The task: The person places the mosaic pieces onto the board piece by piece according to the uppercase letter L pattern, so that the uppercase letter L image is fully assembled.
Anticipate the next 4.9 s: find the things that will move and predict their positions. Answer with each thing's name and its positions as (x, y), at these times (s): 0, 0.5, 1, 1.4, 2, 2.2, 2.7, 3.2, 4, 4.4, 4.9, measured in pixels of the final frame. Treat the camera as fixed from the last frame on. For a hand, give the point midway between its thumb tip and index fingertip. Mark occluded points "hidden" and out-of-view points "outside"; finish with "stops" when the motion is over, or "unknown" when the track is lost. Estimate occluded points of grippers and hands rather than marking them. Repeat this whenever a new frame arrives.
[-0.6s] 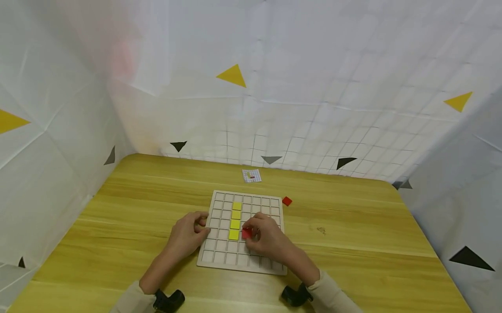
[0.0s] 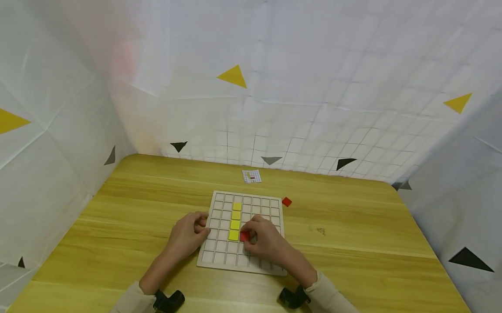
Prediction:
right hand: (248, 238) (247, 238) (250, 235) (260, 229) (269, 224) (273, 222) (283, 218) (289, 214) (294, 208) (295, 206) (295, 204)

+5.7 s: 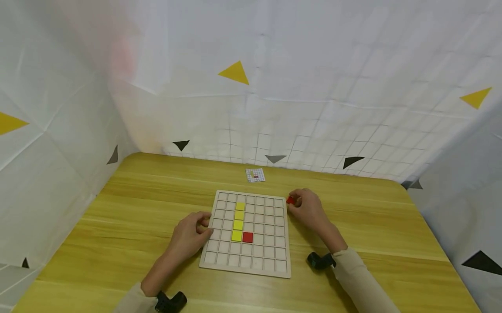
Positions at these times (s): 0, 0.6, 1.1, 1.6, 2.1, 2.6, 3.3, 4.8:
red square mosaic tile: (291, 201) (292, 201) (292, 201) (291, 202) (289, 204) (285, 210) (278, 218) (264, 232)
right hand: (294, 201) (295, 202) (294, 202) (294, 203) (290, 206) (288, 211) (280, 220) (265, 235)

